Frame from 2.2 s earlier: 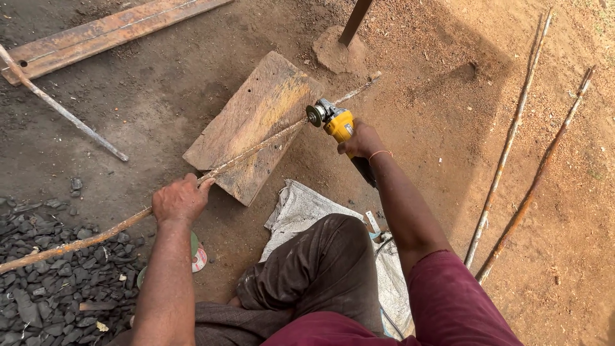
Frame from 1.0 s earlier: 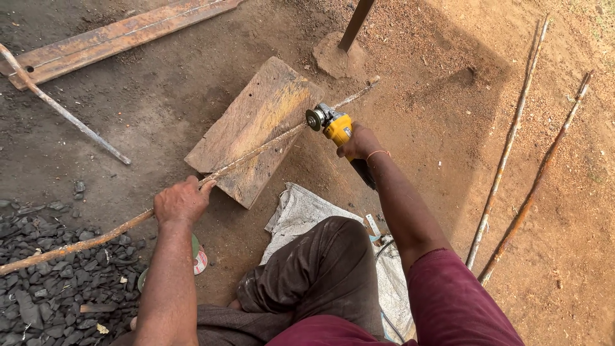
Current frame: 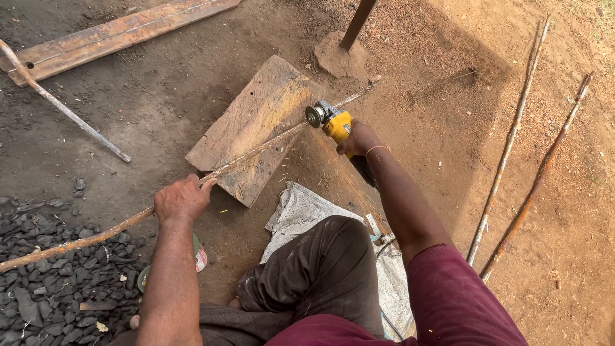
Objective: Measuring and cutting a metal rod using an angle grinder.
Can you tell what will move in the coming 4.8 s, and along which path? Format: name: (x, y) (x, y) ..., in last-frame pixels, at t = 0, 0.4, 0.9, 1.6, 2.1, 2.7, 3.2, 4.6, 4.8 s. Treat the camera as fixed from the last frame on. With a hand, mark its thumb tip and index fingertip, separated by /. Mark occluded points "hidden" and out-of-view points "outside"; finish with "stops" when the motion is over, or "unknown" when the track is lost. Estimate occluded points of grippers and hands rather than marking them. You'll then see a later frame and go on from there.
yellow and black angle grinder: (339, 129) (339, 129) (341, 131) (358, 145) (344, 131) (333, 121) stops
left hand: (212, 182)/(194, 190) (213, 182)/(195, 191) (213, 182)/(194, 190) (199, 183)/(188, 179) (206, 179)/(187, 186) stops
right hand: (341, 153)/(350, 131) (342, 153)/(349, 132) (343, 154)/(353, 133) (353, 167)/(366, 146) (340, 154)/(352, 133) (333, 145)/(343, 123) stops

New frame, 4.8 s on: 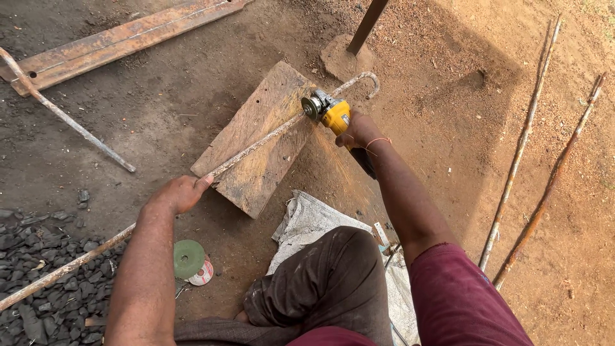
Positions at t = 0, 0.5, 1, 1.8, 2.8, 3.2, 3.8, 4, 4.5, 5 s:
yellow and black angle grinder: (338, 119) (338, 119) (338, 119) (344, 113) (339, 119) (340, 119) (367, 140) (372, 136) (398, 157) (454, 164)
long bent rusty metal rod: (202, 181) (204, 180) (204, 179) (201, 179) (202, 180) (204, 180) (199, 179) (213, 161) stops
left hand: (209, 176)/(197, 187) (210, 176)/(198, 188) (210, 175)/(198, 186) (213, 178)/(197, 184) (214, 182)/(197, 188) (215, 180)/(198, 186) (212, 176)/(187, 174) (297, 198)/(281, 172) (382, 237)/(386, 211) (433, 259)/(417, 221)
right hand: (341, 144)/(350, 120) (341, 145)/(350, 120) (341, 144)/(350, 121) (343, 139)/(356, 116) (342, 145)/(352, 121) (343, 144)/(354, 120) (360, 148)/(360, 136) (371, 141)/(361, 138) (396, 159)/(377, 148) (439, 176)/(458, 148)

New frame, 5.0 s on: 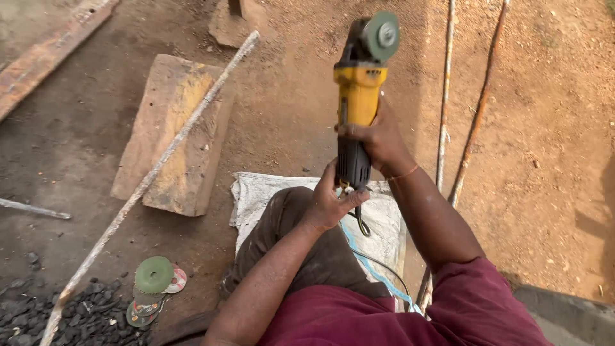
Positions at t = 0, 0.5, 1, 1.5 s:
yellow and black angle grinder: (358, 108) (406, 104) (390, 138) (393, 135)
long bent rusty metal rod: (137, 194) (137, 194) (137, 194) (111, 240)
left hand: (373, 201)/(356, 171) (298, 229)/(292, 206) (115, 311)/(115, 308) outside
right hand: (343, 126)/(354, 92) (394, 124)/(405, 103) (383, 151)/(389, 139) (386, 152)/(401, 138)

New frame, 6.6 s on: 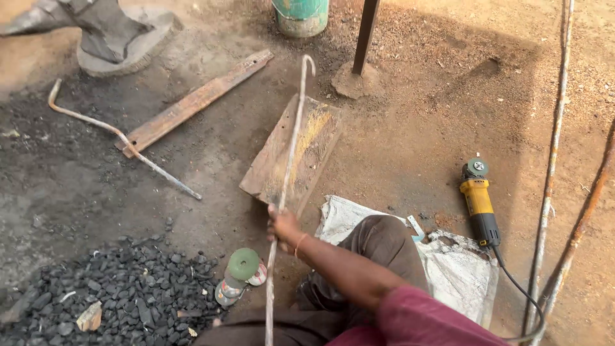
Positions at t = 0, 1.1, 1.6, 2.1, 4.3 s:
long bent rusty metal rod: (279, 221) (276, 186) (262, 216) (264, 214) (129, 188)
right hand: (263, 200)/(266, 206) (270, 154)/(271, 138) (250, 225)/(256, 222) (268, 193)/(261, 194) (226, 259)/(233, 256)

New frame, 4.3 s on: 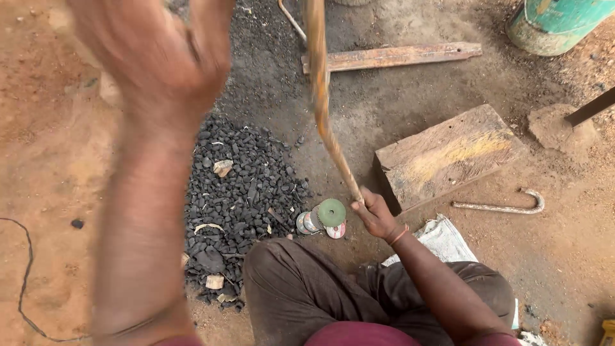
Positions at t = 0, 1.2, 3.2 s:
long bent rusty metal rod: (320, 96) (315, 64) (315, 64)
left hand: (185, 1)/outside (327, 168)/(324, 160) (364, 185)/(357, 173)
right hand: (350, 204)/(355, 206) (363, 71)/(374, 52) (465, 148)/(477, 120)

